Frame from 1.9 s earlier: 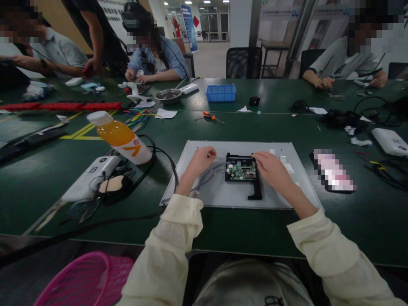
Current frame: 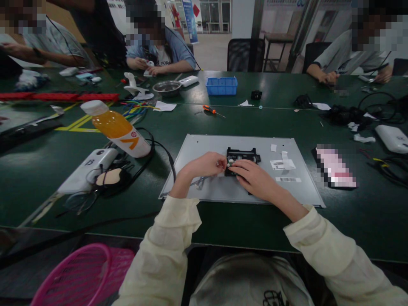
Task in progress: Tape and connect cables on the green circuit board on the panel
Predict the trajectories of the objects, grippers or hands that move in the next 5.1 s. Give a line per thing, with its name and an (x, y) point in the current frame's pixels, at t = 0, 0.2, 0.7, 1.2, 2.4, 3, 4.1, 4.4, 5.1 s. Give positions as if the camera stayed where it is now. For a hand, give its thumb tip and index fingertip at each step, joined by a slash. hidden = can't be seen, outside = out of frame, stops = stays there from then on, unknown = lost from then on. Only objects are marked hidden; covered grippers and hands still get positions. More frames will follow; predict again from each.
small white tape piece: (273, 148) (273, 148) (273, 148) (273, 148) (273, 148) (266, 142) (249, 149) stops
long white tape strip: (287, 160) (287, 160) (287, 160) (287, 160) hidden hidden (287, 159) (287, 161) (265, 179)
left hand: (219, 170)/(225, 172) (222, 170)/(227, 171) (224, 170)/(227, 171) (223, 170)/(228, 168) (231, 150)/(235, 146) (246, 170)/(244, 152) (246, 170)/(244, 149) (246, 167)/(244, 148) (267, 201)/(266, 182)
right hand: (239, 177)/(227, 170) (239, 177)/(228, 170) (239, 178)/(228, 170) (239, 178)/(228, 170) (279, 151)/(275, 145) (268, 146)/(263, 145) (291, 154)/(285, 149) (291, 157)/(290, 155) (273, 178)/(269, 175)

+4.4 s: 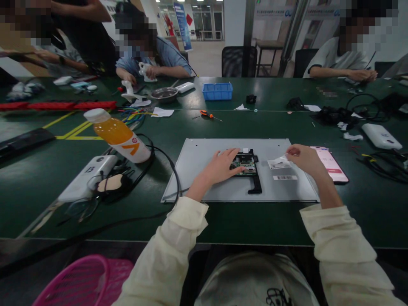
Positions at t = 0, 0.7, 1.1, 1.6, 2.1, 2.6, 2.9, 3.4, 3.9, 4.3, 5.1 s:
long white tape strip: (283, 160) (264, 177) (264, 179) (257, 180) (259, 180) (260, 180) (260, 180) (262, 180) (261, 180) (261, 180) (290, 170)
left hand: (244, 167)/(242, 149) (266, 198)/(264, 180) (266, 201)/(264, 183) (260, 202)/(262, 182) (259, 201)/(262, 182) (259, 200)/(260, 181) (259, 201)/(260, 182) (260, 200)/(261, 181) (258, 197)/(251, 177) (258, 198)/(251, 177) (225, 181)/(227, 169)
right hand: (287, 156)/(286, 154) (271, 176)/(267, 174) (271, 179)/(266, 172) (262, 198)/(257, 180) (262, 198)/(257, 181) (262, 198)/(260, 182) (263, 197)/(261, 182) (267, 196)/(265, 178) (275, 187)/(267, 169) (268, 185)/(262, 170) (290, 176)/(291, 169)

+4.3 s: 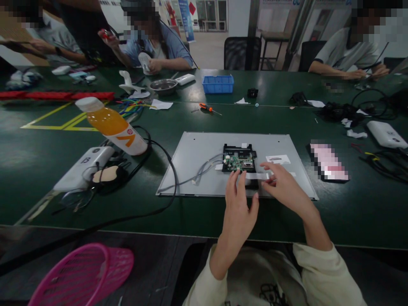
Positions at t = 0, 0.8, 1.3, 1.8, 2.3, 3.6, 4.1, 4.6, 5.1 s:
long white tape strip: (257, 176) (287, 167) (288, 168) (282, 164) hidden (279, 157) (284, 164) (283, 159) (284, 163)
left hand: (253, 194)/(247, 173) (220, 176)/(223, 164) (216, 167)/(218, 169) (208, 142)/(209, 144) (226, 144)/(228, 139) (232, 150)/(233, 144) stops
right hand: (265, 182)/(259, 167) (288, 174)/(289, 166) (288, 174)/(284, 169) (283, 177)/(278, 169) (249, 153)/(244, 147) (273, 162)/(271, 147) (277, 156)/(276, 158) (283, 151)/(277, 146) (273, 146)/(270, 140)

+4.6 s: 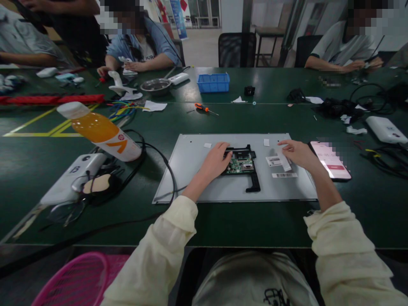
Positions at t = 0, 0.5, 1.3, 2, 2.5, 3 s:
left hand: (231, 152)/(232, 146) (231, 151)/(232, 145) (211, 145)/(217, 138) (205, 148)/(209, 145) (206, 148)/(209, 148) (215, 151)/(218, 151)
right hand: (284, 151)/(277, 146) (273, 147)/(270, 140) (273, 151)/(263, 147) (262, 155)/(255, 153) stops

